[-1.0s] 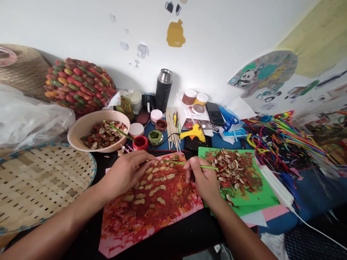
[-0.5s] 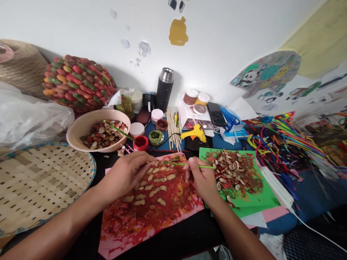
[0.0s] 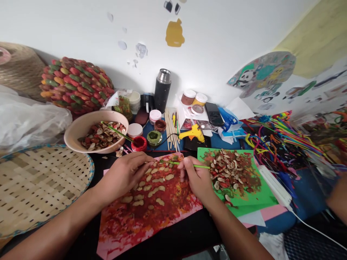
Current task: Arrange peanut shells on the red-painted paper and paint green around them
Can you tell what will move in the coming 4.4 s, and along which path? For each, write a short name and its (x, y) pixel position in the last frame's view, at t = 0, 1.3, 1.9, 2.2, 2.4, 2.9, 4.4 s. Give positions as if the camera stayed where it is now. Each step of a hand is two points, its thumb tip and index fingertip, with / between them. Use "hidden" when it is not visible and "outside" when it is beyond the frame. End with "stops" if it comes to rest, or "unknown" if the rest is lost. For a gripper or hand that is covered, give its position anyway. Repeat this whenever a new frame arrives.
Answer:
green paintbrush: (188, 165) (202, 165) (205, 163) (201, 161) (199, 160) (199, 159) (203, 165)
left hand: (152, 163)/(155, 164) (170, 157)/(172, 160) (169, 161)/(172, 162) (168, 162)/(171, 164) (168, 163)/(171, 165) (170, 162)/(171, 164) (168, 158)/(169, 162)
right hand: (186, 157)/(180, 170) (203, 158)/(195, 169) (205, 155)/(197, 167) (199, 153)/(192, 165) (196, 152)/(190, 165) (197, 152)/(191, 165) (202, 157)/(195, 168)

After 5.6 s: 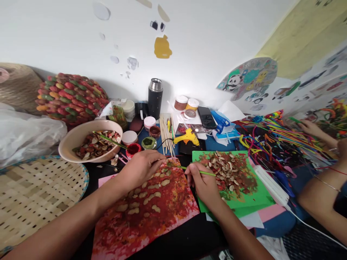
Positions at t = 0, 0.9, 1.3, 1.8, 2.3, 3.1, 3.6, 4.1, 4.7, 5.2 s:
green paintbrush: (194, 170) (189, 173) (189, 174) (190, 176) (193, 178) (192, 178) (197, 173) (198, 174) (196, 172) (196, 172)
right hand: (191, 163)/(186, 176) (183, 168)/(179, 179) (182, 168)/(179, 180) (184, 171)/(181, 183) (188, 172)/(184, 185) (188, 172)/(184, 184) (195, 168)/(189, 180) stops

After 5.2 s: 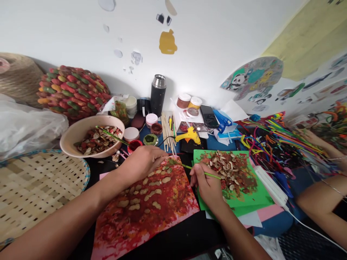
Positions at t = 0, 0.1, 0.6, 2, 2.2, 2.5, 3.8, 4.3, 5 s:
green paintbrush: (197, 170) (199, 172) (188, 174) (196, 175) (194, 174) (198, 171) (183, 174) stops
left hand: (166, 156)/(168, 162) (167, 156)/(167, 162) (169, 156)/(168, 162) (148, 162)/(151, 166) (147, 162)/(150, 166) (146, 162)/(149, 165) (144, 162)/(147, 165) stops
right hand: (195, 164)/(190, 177) (195, 166)/(189, 178) (183, 170)/(181, 181) (194, 168)/(188, 179) (192, 168)/(185, 179) (197, 165)/(190, 176) (177, 168)/(173, 181) (178, 165)/(173, 178) (179, 169)/(175, 181)

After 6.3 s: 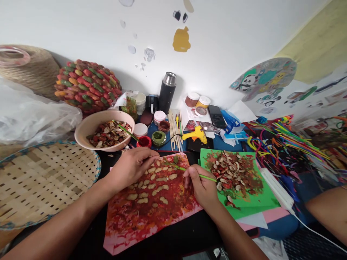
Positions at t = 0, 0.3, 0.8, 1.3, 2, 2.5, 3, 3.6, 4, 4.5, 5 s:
green paintbrush: (192, 172) (192, 174) (190, 175) (183, 174) (188, 178) (203, 174) (205, 174) (202, 174) (203, 176) stops
left hand: (158, 156)/(159, 159) (158, 157)/(158, 160) (158, 157)/(160, 160) (158, 158)/(160, 161) (157, 158)/(159, 161) (159, 160)/(161, 163) (161, 163)/(163, 166) stops
right hand: (190, 167)/(184, 179) (189, 168)/(182, 180) (186, 170)/(180, 181) (179, 171)/(173, 181) (186, 174)/(180, 184) (200, 167)/(191, 177) (203, 168)/(194, 177) (199, 169)/(191, 180) (200, 169)/(193, 182) stops

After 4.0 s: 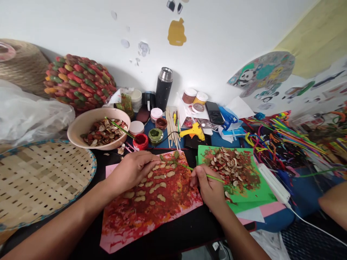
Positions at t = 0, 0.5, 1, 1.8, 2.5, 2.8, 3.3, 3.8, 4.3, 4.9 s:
green paintbrush: (201, 173) (199, 174) (200, 174) (195, 168) (195, 172) (195, 174) (191, 176) (184, 176) (196, 176) (193, 174)
right hand: (197, 166)/(191, 179) (197, 169)/(190, 181) (198, 168)/(191, 181) (193, 161)/(186, 172) (194, 167)/(187, 178) (193, 168)/(187, 180) (188, 172)/(182, 183) (181, 174)/(179, 186) (192, 172)/(186, 183) (191, 168)/(184, 180)

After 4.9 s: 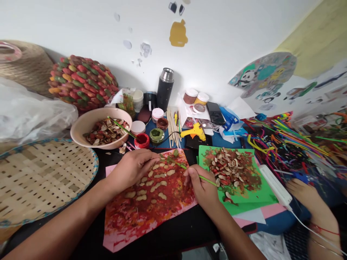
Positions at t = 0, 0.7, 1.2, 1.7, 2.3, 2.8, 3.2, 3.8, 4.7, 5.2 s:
green paintbrush: (194, 173) (189, 173) (177, 167) (180, 171) (179, 173) (176, 173) (177, 173) (180, 171) (181, 171) (178, 172)
left hand: (158, 158)/(159, 161) (143, 155)/(145, 158) (143, 156)/(146, 160) (143, 156)/(145, 160) (143, 156)/(144, 161) (142, 156)/(145, 160) (148, 156)/(150, 159) (146, 156)/(149, 159) (144, 155)/(147, 157) (146, 153)/(148, 155)
right hand: (192, 168)/(185, 180) (187, 166)/(180, 179) (174, 162)/(169, 175) (175, 166)/(169, 178) (173, 167)/(168, 180) (172, 168)/(167, 181) (172, 167)/(167, 180) (176, 165)/(170, 177) (178, 166)/(172, 178) (174, 167)/(168, 179)

